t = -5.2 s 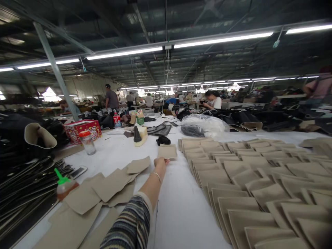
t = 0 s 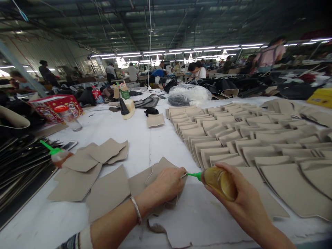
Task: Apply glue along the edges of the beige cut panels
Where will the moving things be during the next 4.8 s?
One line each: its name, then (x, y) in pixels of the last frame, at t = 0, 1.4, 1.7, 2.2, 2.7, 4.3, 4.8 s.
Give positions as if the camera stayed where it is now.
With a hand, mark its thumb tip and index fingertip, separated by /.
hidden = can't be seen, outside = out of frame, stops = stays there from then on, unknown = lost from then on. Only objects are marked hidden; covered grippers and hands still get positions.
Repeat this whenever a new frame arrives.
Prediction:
amber glue bottle with green nozzle: (218, 181) (224, 183) (224, 190) (225, 194) (225, 206) (223, 201) (224, 194)
right hand: (212, 182)/(217, 167) (218, 185)/(223, 169) (218, 190)/(222, 173) (220, 199)/(224, 181) (220, 209)/(223, 187) (218, 206)/(222, 185) (219, 197)/(224, 179)

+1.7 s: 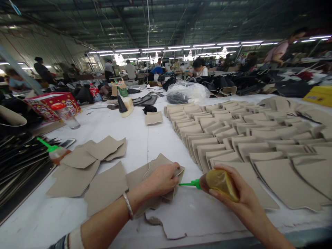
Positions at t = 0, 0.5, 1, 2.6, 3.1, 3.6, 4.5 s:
amber glue bottle with green nozzle: (218, 184) (219, 187) (218, 198) (217, 194) (218, 188) (218, 190) (216, 198)
right hand: (212, 183)/(217, 168) (214, 192)/(218, 175) (214, 201)/(217, 181) (212, 199)/(216, 179) (213, 191)/(218, 173) (213, 190)/(218, 173) (212, 198)/(216, 179)

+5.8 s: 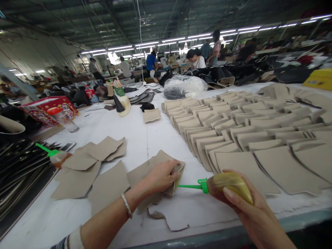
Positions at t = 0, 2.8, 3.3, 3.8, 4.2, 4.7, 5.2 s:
amber glue bottle with green nozzle: (227, 187) hidden hidden hidden (244, 175) (214, 168) (213, 173)
beige cut panel: (164, 169) (153, 116) stops
beige cut panel: (137, 175) (174, 173) (165, 170) (164, 169) stops
left hand: (177, 173)/(182, 166) (186, 185)/(188, 167) (172, 186)/(176, 177) (178, 183)/(177, 173) (174, 170)/(181, 167) stops

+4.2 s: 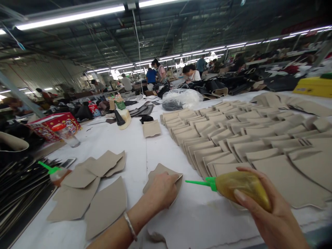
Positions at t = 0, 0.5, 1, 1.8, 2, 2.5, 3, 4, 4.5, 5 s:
amber glue bottle with green nozzle: (240, 188) (210, 182) (209, 187) (213, 189) (213, 184) (214, 191) (214, 193) (214, 200) (214, 199) (216, 191)
right hand: (235, 188)/(239, 170) (204, 184)/(207, 168) (205, 188)/(204, 172) (207, 191)/(209, 175) (208, 187)/(210, 172) (209, 192)/(211, 175) (210, 201)/(212, 181) (208, 204)/(211, 184) (208, 203)/(211, 184) (210, 196)/(214, 177)

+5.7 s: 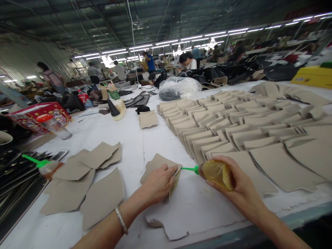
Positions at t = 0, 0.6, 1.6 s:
amber glue bottle with green nozzle: (215, 174) (214, 173) (213, 182)
right hand: (210, 178)/(213, 161) (209, 176)/(213, 159) (208, 186)/(214, 170)

